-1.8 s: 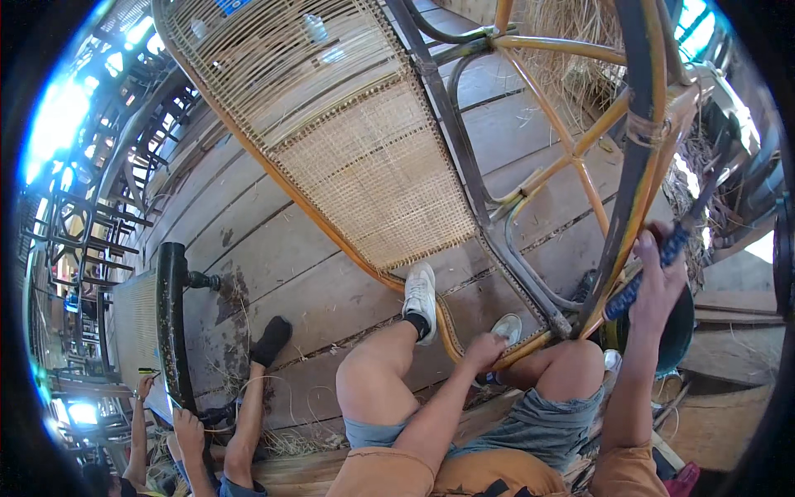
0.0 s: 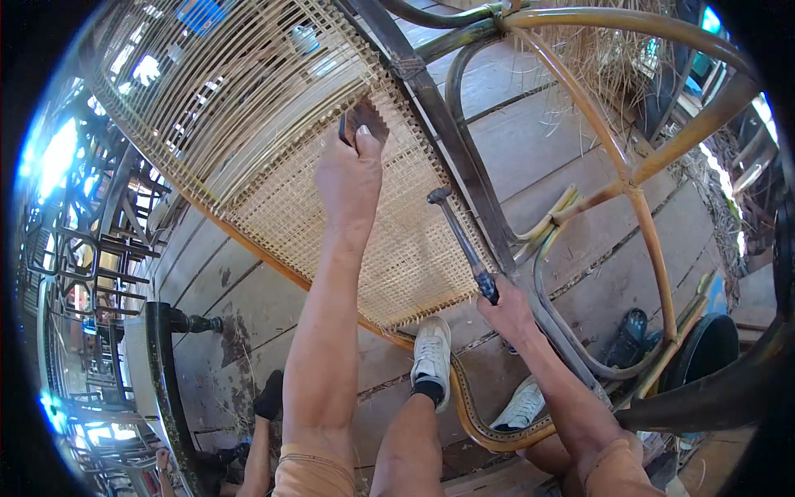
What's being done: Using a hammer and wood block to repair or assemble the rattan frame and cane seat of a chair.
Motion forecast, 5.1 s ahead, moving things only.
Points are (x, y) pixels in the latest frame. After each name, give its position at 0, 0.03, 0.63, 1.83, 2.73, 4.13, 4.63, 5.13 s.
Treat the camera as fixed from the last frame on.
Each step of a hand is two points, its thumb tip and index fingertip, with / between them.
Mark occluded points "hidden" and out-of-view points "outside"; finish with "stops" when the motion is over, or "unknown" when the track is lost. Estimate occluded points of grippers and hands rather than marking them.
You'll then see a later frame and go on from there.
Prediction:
hammer with blue wrapped handle: (470, 255) (470, 255) (457, 238) (428, 228) (432, 219) (434, 223) (433, 202) (430, 216)
left hand: (368, 134)/(363, 135) (371, 132)/(363, 134) (376, 138)/(370, 149) (383, 129)/(375, 139) (378, 133)/(366, 142) (380, 146)/(365, 135) (383, 135)/(371, 134) (374, 134)/(363, 131)
right hand: (483, 297)/(492, 291) (482, 296)/(492, 290) (465, 275)/(473, 265) (444, 252)/(455, 243) (448, 252)/(457, 245) (455, 254)/(463, 246) (451, 231)/(458, 224) (450, 242)/(458, 235)

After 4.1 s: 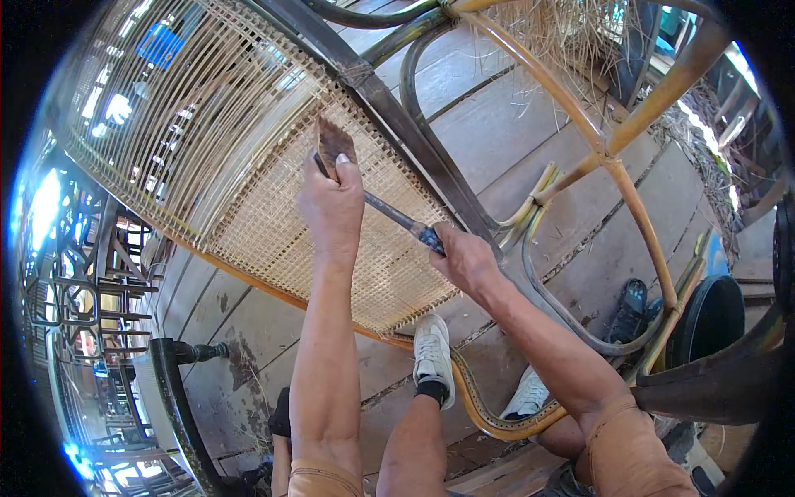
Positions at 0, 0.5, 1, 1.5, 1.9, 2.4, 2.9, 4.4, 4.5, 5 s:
hammer with blue wrapped handle: (410, 225) (406, 204) (404, 219) (403, 211) (447, 274) (426, 253) (425, 235) (413, 222) stops
brown toothed wood block: (334, 144) (334, 138) (323, 137) (322, 133) (364, 180) (362, 164) (363, 168) (341, 154) stops
left hand: (340, 160)/(326, 150) (341, 148)/(331, 148) (332, 149)/(322, 147) (336, 147)/(322, 144) (372, 195)/(362, 191) (370, 174)/(361, 176) (373, 181)/(365, 183) (349, 167)/(344, 167) (347, 163)/(342, 165) (353, 164)/(346, 166)
right hand: (435, 253)/(442, 244) (427, 231)/(434, 222) (428, 242)/(435, 234) (428, 236)/(436, 227) (463, 296)/(471, 291) (444, 273)/(451, 265) (443, 257)/(450, 247) (435, 242)/(442, 232) (434, 244)/(440, 234) (435, 237)/(440, 227)

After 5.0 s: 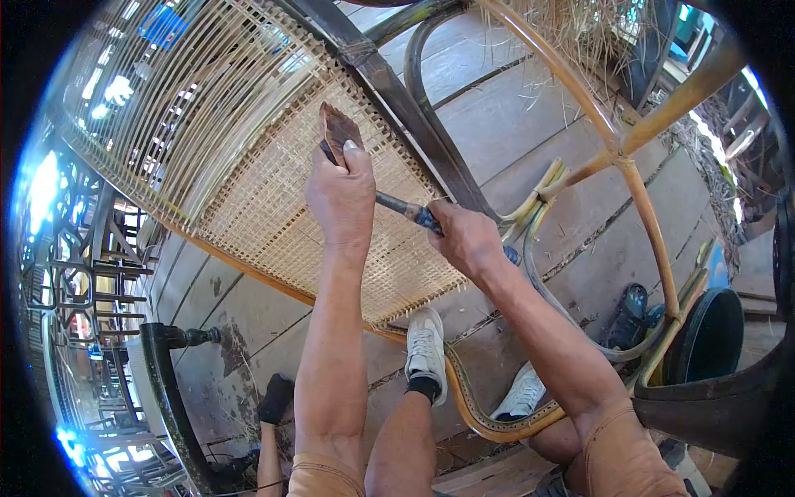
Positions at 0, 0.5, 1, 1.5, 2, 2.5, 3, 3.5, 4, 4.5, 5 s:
hammer with blue wrapped handle: (410, 210) (456, 285) (464, 283) (446, 269) (450, 256) (449, 258) (447, 256) (478, 317) (483, 325) stops
brown toothed wood block: (339, 133) (394, 228) (397, 196) (397, 192) (393, 196) (387, 180) (392, 183) (419, 281) (443, 296) (453, 268) (460, 266)
left hand: (350, 145)/(342, 148) (400, 241)/(391, 233) (405, 209)/(395, 210) (410, 206)/(400, 207) (402, 209)/(394, 212) (396, 195)/(388, 200) (405, 197)/(395, 202) (412, 289)/(417, 289) (443, 306)/(440, 311) (462, 284)/(452, 291) (466, 279)/(453, 279)
right hand: (434, 227)/(441, 217) (473, 315)/(482, 311) (476, 311)/(484, 305) (460, 291)/(468, 283) (465, 277)/(473, 270) (464, 280)/(472, 272) (464, 273)/(472, 265) (484, 348)/(497, 342) (488, 359)/(500, 352) stops

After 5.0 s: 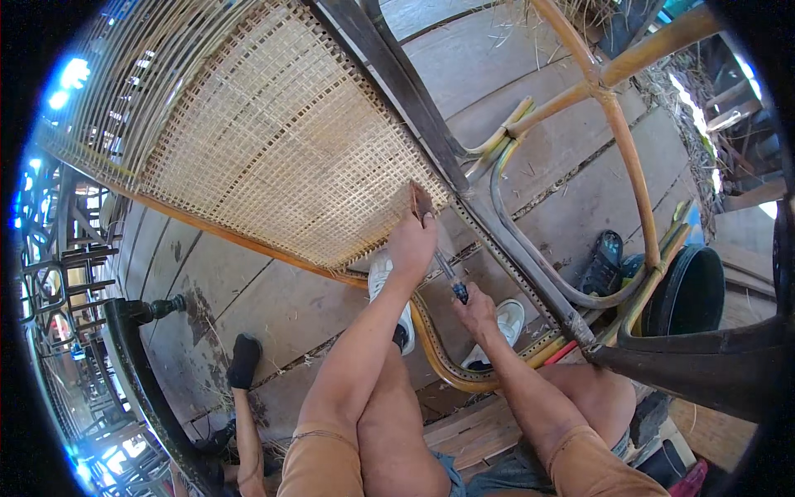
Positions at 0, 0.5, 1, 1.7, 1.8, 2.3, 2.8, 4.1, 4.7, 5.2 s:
rattan chair with woven cane seat: (375, 72) (375, 72) (375, 72) (375, 72) (375, 72) (375, 72) (375, 72) (263, 51) (165, 118) (181, 166)
hammer with blue wrapped handle: (447, 270) (455, 265) (433, 239) (406, 201) (408, 208) (416, 233) (419, 214) (673, 443) (679, 426) (628, 412)
brown toothed wood block: (420, 203) (386, 183) (346, 142) (349, 129) (352, 132) (359, 140) (366, 148) (520, 365) (416, 307) (416, 267)
left hand: (427, 216)/(413, 217) (390, 201)/(384, 207) (352, 157)/(342, 164) (359, 143)/(340, 151) (359, 144)/(341, 152) unknown
right hand: (454, 299)/(466, 294) (458, 298)/(470, 295) (446, 278)/(456, 272) (424, 229)/(433, 221) (423, 229)/(432, 222) (436, 259)/(444, 249) (435, 242)/(443, 234) (634, 466)/(638, 457) (657, 435)/(655, 433) (613, 419)/(608, 412)

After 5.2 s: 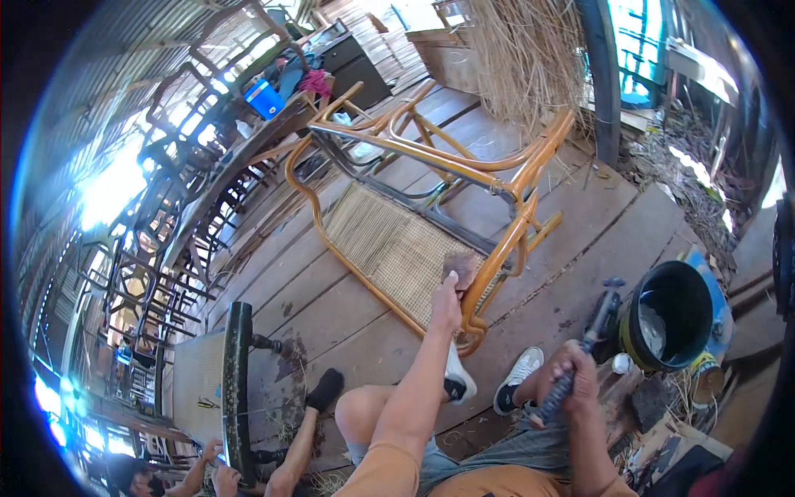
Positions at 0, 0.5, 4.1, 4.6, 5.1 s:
rattan chair with woven cane seat: (416, 205) (432, 194) (427, 120) (417, 59) (456, 119)
hammer with blue wrapped handle: (586, 344) (526, 347) hidden hidden hidden
brown toothed wood block: (460, 271) (486, 257) (257, 258) (279, 192) (251, 247)
left hand: (453, 272)/(462, 269) (478, 262)/(498, 272) (260, 251)/(271, 250) (282, 196)/(298, 198) (261, 251)/(276, 247)
right hand: (573, 346)/(571, 346) (513, 346)/(514, 348) unknown

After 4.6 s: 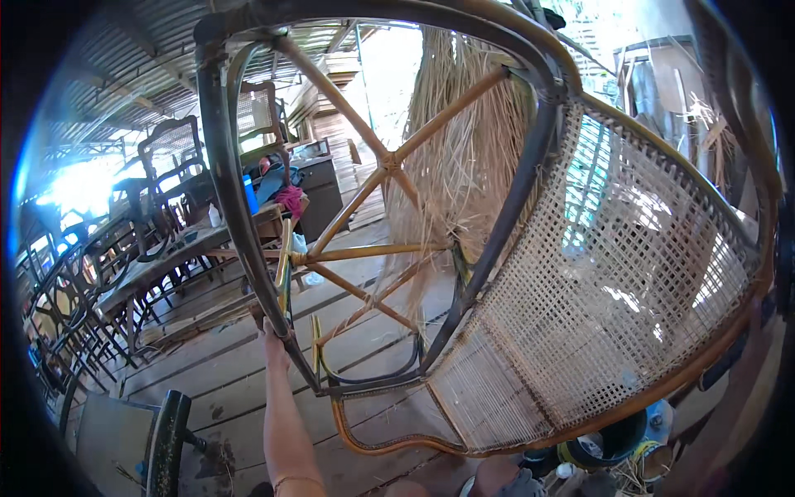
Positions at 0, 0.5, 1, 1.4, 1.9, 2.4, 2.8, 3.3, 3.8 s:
rattan chair with woven cane seat: (484, 280) (484, 314) (404, 356) (385, 325) (335, 340) (322, 357) (329, 363) (335, 359) (343, 395)
hammer with blue wrapped handle: (733, 348) (708, 302) (650, 235) (608, 132) (513, 165) (499, 196) (499, 196) (519, 221) (491, 476)
brown toothed wood block: (257, 313) (228, 361) hidden hidden hidden hidden hidden hidden outside
left hand: (260, 319)/(275, 325) (239, 368)/(253, 368) (227, 481)/(236, 479) outside outside outside outside outside outside
right hand: (754, 292)/(771, 281) (718, 281)/(723, 260) (663, 198)/(667, 193) (591, 127)/(586, 135) (492, 168)/(503, 176) (473, 191)/(478, 207) (483, 184)/(483, 183) (502, 217)/(508, 223) (484, 481)/(490, 482)

